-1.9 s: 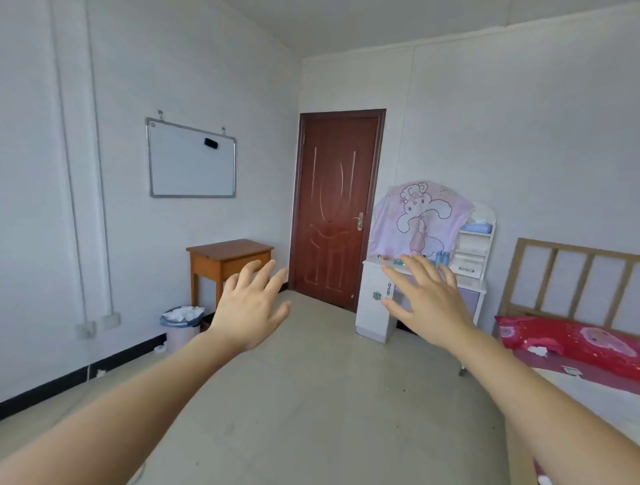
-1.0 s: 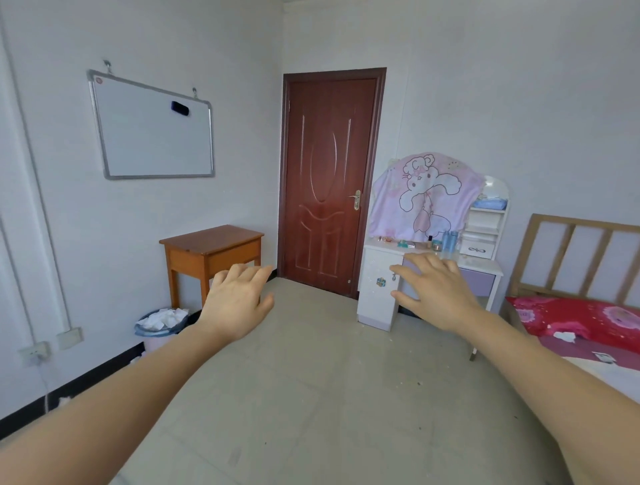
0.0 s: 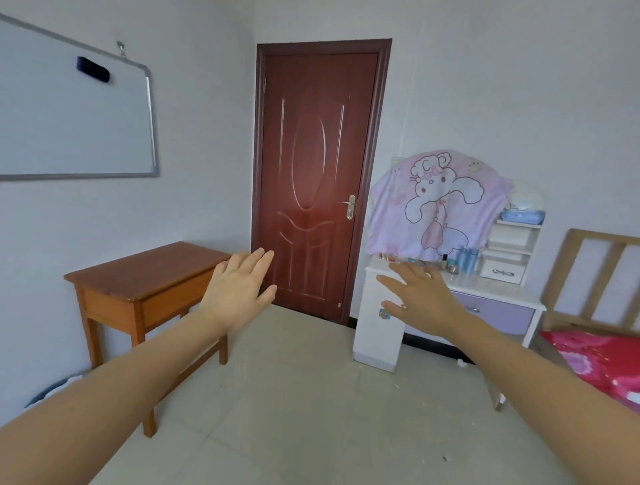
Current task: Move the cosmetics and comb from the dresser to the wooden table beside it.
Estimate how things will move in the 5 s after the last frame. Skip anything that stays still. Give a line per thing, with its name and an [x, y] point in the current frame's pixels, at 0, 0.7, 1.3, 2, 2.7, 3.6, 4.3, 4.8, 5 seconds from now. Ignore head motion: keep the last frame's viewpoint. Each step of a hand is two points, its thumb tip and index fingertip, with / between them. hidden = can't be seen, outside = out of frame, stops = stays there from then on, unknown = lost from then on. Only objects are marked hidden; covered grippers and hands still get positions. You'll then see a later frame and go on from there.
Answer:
brown and pink cosmetic sticks: hidden [383, 255] [383, 255] [383, 255] [383, 255] [383, 253] [385, 256] [386, 247] [382, 242]
gold cosmetic tube: hidden hidden [388, 256] [388, 256] [388, 256] [387, 252] [396, 248] [398, 249] [394, 244]
left hand: [276, 276]/[272, 243] [378, 238]/[373, 231] [362, 230]/[360, 223] [384, 231]/[384, 227] [384, 251]/[381, 251] [386, 254]/[380, 254] [383, 256]/[382, 258] [387, 250]/[386, 249] [383, 244]/[383, 244]
right hand: [389, 310]/[391, 296] [429, 259]/[432, 248] [401, 242]/[401, 236] [412, 243]/[413, 242] [394, 250]/[393, 252] [388, 252]/[391, 255] [398, 248]/[399, 251] [400, 252]/[401, 250] [397, 244]/[396, 246]

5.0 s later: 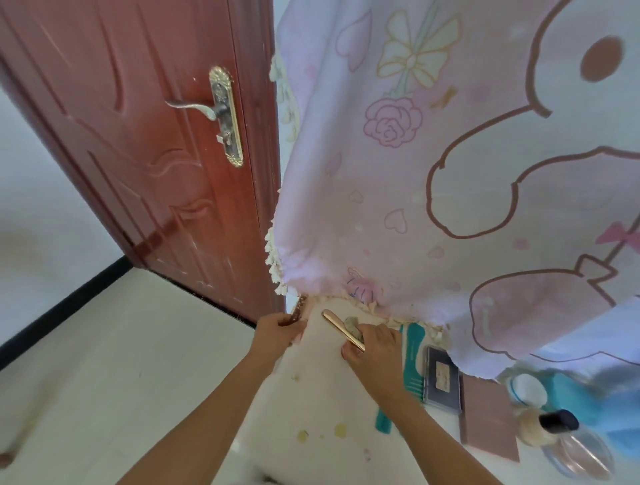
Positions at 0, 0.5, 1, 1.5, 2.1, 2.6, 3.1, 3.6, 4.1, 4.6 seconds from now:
brown and pink cosmetic sticks: [299, 314] [130, 442] hidden hidden hidden hidden hidden hidden hidden outside
gold cosmetic tube: [342, 329] [201, 406] outside hidden hidden hidden hidden hidden outside outside
pale green scrunchie: [353, 326] [213, 394] outside hidden hidden hidden hidden hidden hidden outside
left hand: [303, 324]/[295, 335] [141, 453]/[131, 480] unknown
right hand: [352, 340]/[353, 334] [219, 421]/[215, 405] outside unknown

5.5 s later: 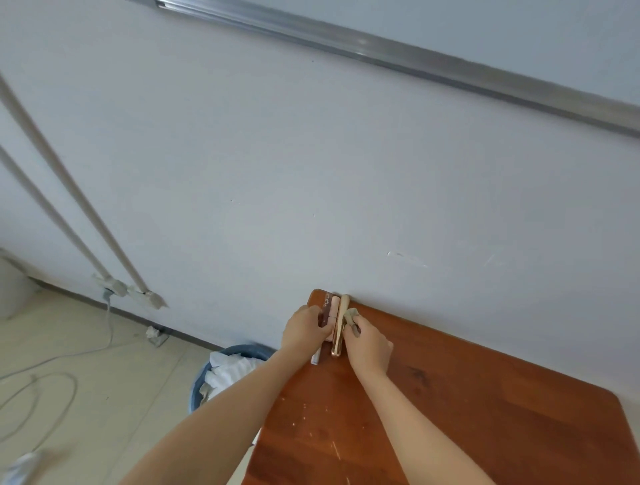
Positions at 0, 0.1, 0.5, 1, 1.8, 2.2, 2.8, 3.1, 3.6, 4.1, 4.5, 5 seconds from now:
pale green scrunchie: [352, 318] [359, 315] [358, 319] [361, 326] stops
left hand: [330, 317]/[320, 325] [330, 317]/[320, 324] [331, 315]/[321, 319] [329, 329]/[321, 314] [329, 341]/[336, 320] outside unknown
right hand: [353, 320]/[346, 315] [362, 321]/[358, 311] [350, 330]/[352, 328] [357, 340]/[361, 329] [384, 424]/[405, 414] outside unknown

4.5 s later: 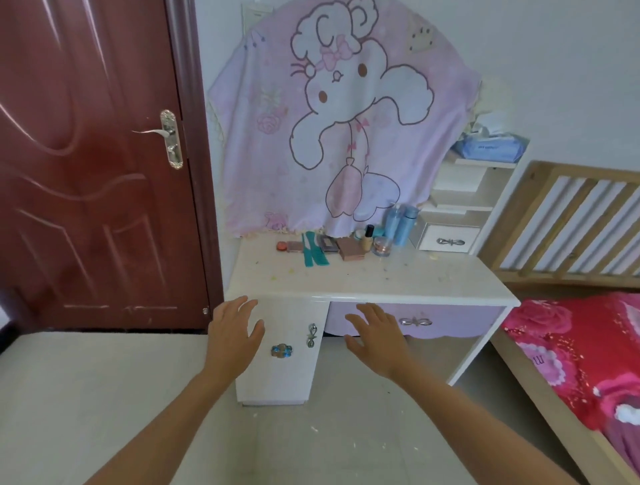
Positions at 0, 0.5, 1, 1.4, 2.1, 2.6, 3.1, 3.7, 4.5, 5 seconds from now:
small round red cosmetic pot: [282, 246] [282, 246] [282, 246] [282, 246] [282, 246] [283, 244] [228, 247] [132, 405] hidden hidden
small square clear eyeshadow compact: [295, 246] [295, 246] [295, 246] [295, 246] [294, 244] [315, 237] [263, 236] [184, 319] hidden hidden
left hand: [258, 320]/[253, 301] [235, 256]/[228, 261] [256, 254]/[250, 263] [266, 254]/[260, 263] [277, 244]/[271, 242] [280, 244]/[283, 236] [233, 252]/[224, 244] [149, 401]/[110, 405] unknown
right hand: [348, 340]/[353, 335] [310, 270]/[314, 273] [309, 261]/[310, 254] [302, 264]/[301, 260] [293, 247]/[290, 236] [315, 252]/[315, 234] [269, 252]/[257, 231] [191, 331]/[155, 324] unknown

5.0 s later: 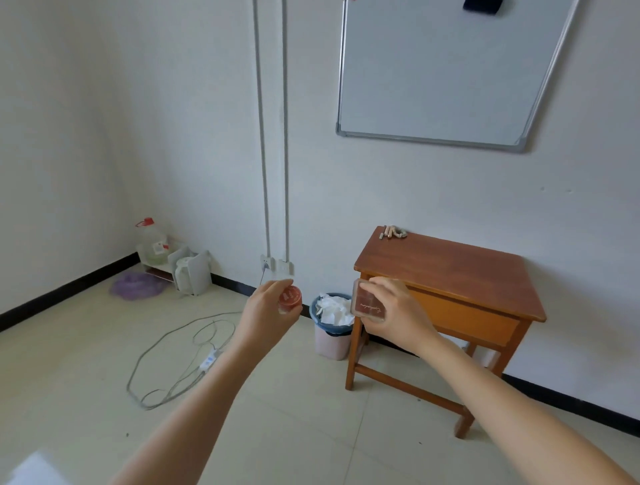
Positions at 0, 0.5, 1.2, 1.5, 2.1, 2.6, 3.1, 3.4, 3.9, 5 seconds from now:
small round red cosmetic pot: [289, 297] [318, 243] [394, 246] [401, 255] [396, 240] [398, 240] [396, 239] [396, 239] [396, 239] hidden
small square clear eyeshadow compact: [370, 301] [367, 244] [441, 247] [448, 248] [435, 231] [432, 231] [414, 232] [411, 230] [412, 227] hidden
left hand: [297, 304]/[289, 278] [322, 244]/[318, 229] [399, 246]/[397, 238] [406, 255]/[404, 247] [400, 238]/[397, 231] [399, 249]/[397, 239] [390, 244]/[382, 257] [390, 244]/[384, 258] [403, 233]/[397, 246] [411, 318]/[439, 333]
right hand: [361, 317]/[360, 280] [364, 257]/[365, 234] [437, 257]/[443, 244] [442, 258]/[446, 247] [430, 243]/[434, 234] [427, 243]/[430, 233] [412, 242]/[411, 235] [408, 238]/[408, 234] [439, 243]/[443, 241] [351, 429]/[369, 438]

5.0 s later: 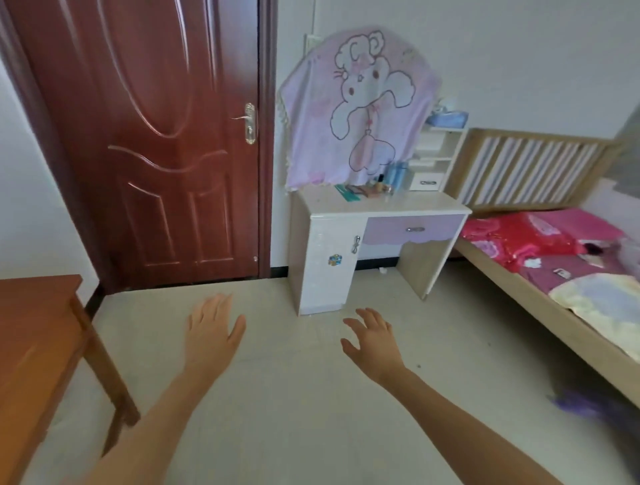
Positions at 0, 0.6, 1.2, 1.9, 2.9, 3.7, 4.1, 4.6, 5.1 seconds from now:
teal tail comb: [343, 193] [343, 193] [343, 193] [343, 193] [343, 193] [343, 193] [342, 192] [342, 190] [309, 197]
teal wide-tooth comb: [349, 193] [349, 193] [349, 193] [349, 193] [349, 193] [346, 190] [359, 181] [360, 180] [322, 191]
left hand: [244, 315]/[228, 305] [375, 279]/[353, 269] [387, 237]/[374, 240] [380, 211]/[371, 215] [349, 208]/[344, 209] [341, 197]/[336, 199] [351, 197]/[341, 196] [348, 196]/[344, 197] [320, 205]/[319, 206]
right hand: [346, 361]/[350, 337] [455, 324]/[459, 302] [452, 277]/[451, 260] [413, 217]/[408, 217] [354, 195]/[355, 196] [351, 198]/[353, 195] [370, 190]/[366, 183] [371, 189]/[368, 181] [338, 196]/[326, 189]

